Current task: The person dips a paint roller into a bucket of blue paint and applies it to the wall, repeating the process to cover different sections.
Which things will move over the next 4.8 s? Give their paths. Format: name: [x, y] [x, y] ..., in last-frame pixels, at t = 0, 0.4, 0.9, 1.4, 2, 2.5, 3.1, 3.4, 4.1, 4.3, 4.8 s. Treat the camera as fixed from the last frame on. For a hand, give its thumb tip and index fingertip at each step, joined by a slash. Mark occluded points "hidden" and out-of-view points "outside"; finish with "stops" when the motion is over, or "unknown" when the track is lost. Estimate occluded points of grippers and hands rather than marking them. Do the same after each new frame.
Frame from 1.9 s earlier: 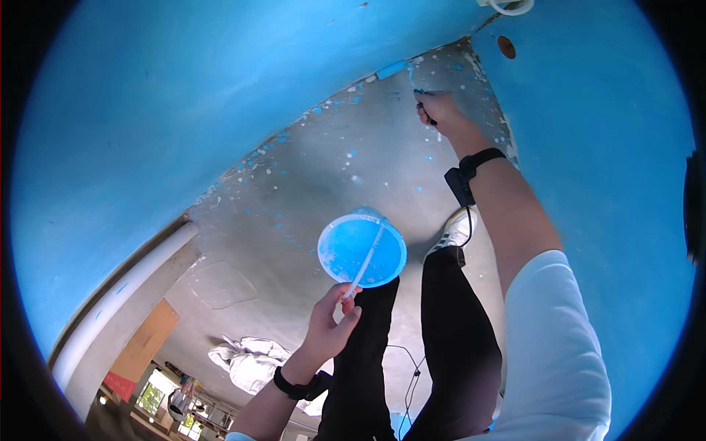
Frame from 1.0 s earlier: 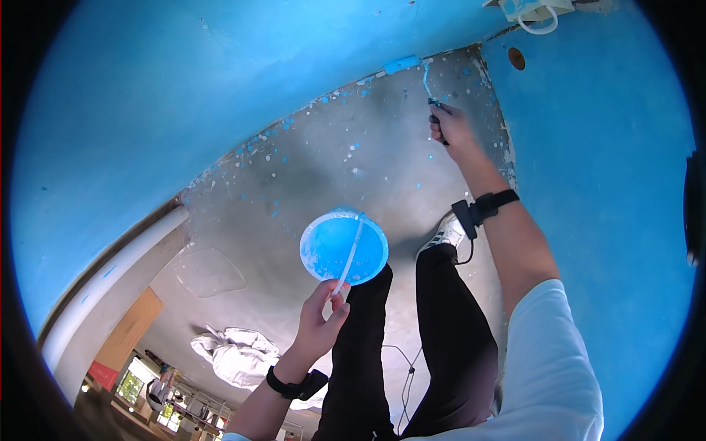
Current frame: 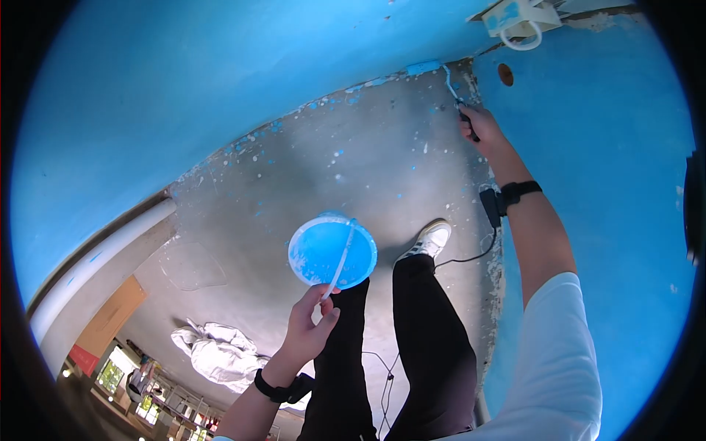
blue paint bucket: [332, 252] [345, 254] [359, 411] hidden hidden hidden hidden hidden hidden hidden hidden
small paint roller: [449, 86] [457, 81] [585, 186] hidden hidden hidden hidden hidden hidden hidden hidden
left hand: [337, 311]/[337, 292] [346, 317]/[347, 298] outside/[340, 436] unknown
right hand: [461, 104]/[461, 111] [462, 96]/[464, 107] [577, 248]/[569, 257] unknown

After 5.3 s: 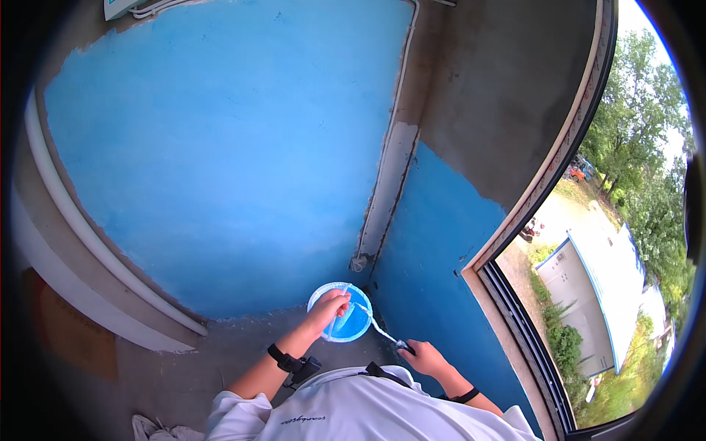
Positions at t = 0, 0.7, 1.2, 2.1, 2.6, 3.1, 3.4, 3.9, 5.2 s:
blue paint bucket: [343, 314] [291, 341] [261, 385] [281, 327] [349, 311] [388, 300] [387, 293] [353, 271] [244, 351]
small paint roller: [374, 322] [317, 358] [283, 392] [317, 337] [376, 322] [410, 310] [406, 307] [417, 264] [414, 161]
left hand: [347, 295]/[348, 303] [284, 355]/[286, 354] [252, 397]/[252, 398] [271, 330]/[279, 327] [341, 297]/[348, 298] [382, 283]/[386, 286] [387, 271]/[389, 276] [348, 254]/[352, 261] [213, 335]/[223, 342]
right hand: [402, 352]/[408, 352] [347, 376]/[354, 374] [312, 395]/[317, 392] [354, 360]/[361, 357] [407, 354]/[414, 353] [431, 342]/[436, 343] [430, 337]/[435, 339] [427, 299]/[422, 308] [412, 190]/[410, 197]

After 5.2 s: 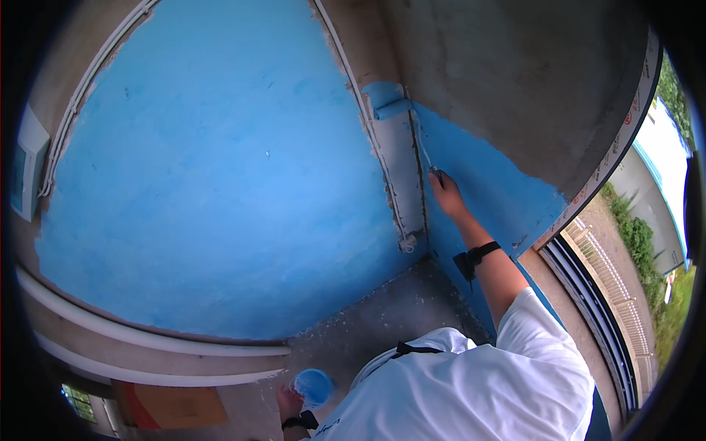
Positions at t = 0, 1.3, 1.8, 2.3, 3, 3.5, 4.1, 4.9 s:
blue paint bucket: [313, 388] [320, 401] [319, 404] [322, 404] [322, 405] [324, 404] [326, 407] [329, 409]
small paint roller: [419, 132] [419, 146] [414, 115] [421, 151] [421, 155] [412, 154] [419, 136] [421, 151]
left hand: [280, 384]/[292, 386] [286, 403]/[297, 408] [288, 408]/[297, 413] [292, 408]/[302, 415] [293, 409]/[303, 415] [291, 408]/[301, 412] [294, 413]/[304, 417] [295, 416]/[306, 421]
right hand: [430, 174]/[432, 180] [432, 184]/[435, 189] [429, 159]/[432, 167] [433, 187]/[435, 196] [431, 192]/[431, 198] [418, 188]/[410, 203] [429, 181]/[435, 186] [433, 192]/[440, 196]

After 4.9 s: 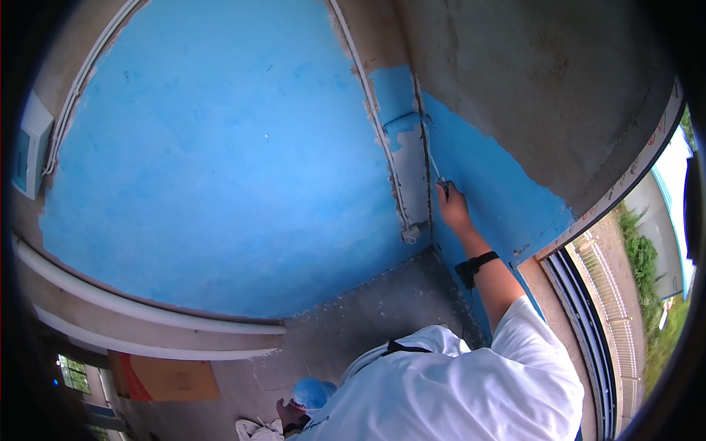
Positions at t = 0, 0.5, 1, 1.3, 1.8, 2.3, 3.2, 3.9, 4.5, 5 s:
blue paint bucket: [313, 394] [310, 394] [312, 395] [314, 396] [311, 398] [315, 398] [308, 407] [328, 409] [308, 346] [308, 317]
small paint roller: [428, 143] [429, 148] [432, 169] [430, 147] [430, 169] [429, 169] [434, 188] [441, 216] [391, 260] [340, 306]
left hand: [280, 398]/[290, 403] [277, 398]/[287, 403] [278, 400]/[289, 404] [279, 400]/[289, 405] [278, 402]/[289, 407] [282, 402]/[293, 407] [273, 417]/[283, 416] [292, 413]/[303, 415] [291, 341]/[299, 344] [302, 305]/[308, 311]
right hand: [437, 187]/[444, 191] [441, 191]/[443, 194] [442, 206]/[448, 208] [439, 193]/[444, 197] [436, 204]/[435, 214] [434, 205]/[432, 218] [438, 218]/[443, 220] [449, 245]/[455, 251] [422, 289]/[431, 284] [373, 320]/[382, 312]

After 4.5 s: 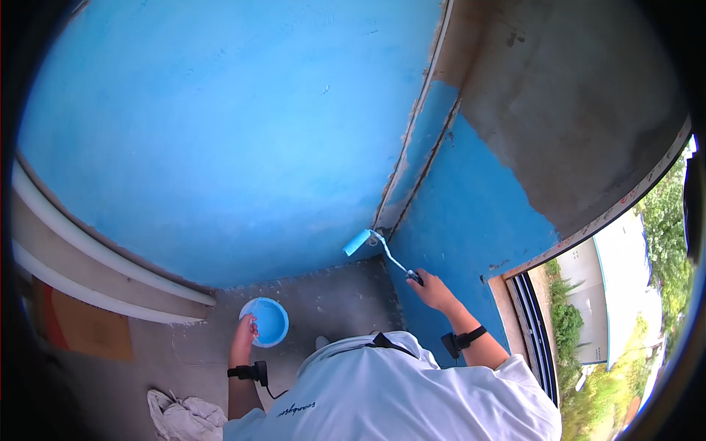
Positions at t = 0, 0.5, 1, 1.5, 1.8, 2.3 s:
blue paint bucket: [265, 322] [291, 288] [287, 295] [293, 286] [312, 279] [340, 272]
small paint roller: [385, 248] [330, 281] [318, 290] [338, 280] [355, 280] [380, 271]
left hand: [248, 314]/[255, 319] [288, 273]/[291, 282] [294, 272]/[292, 285] [307, 267]/[302, 281] [324, 261]/[317, 276] [354, 252]/[347, 266]
right hand: [411, 281]/[416, 279] [367, 300]/[374, 295] [341, 301]/[351, 296] [377, 312]/[380, 301] [389, 312]/[391, 299] [411, 310]/[411, 296]

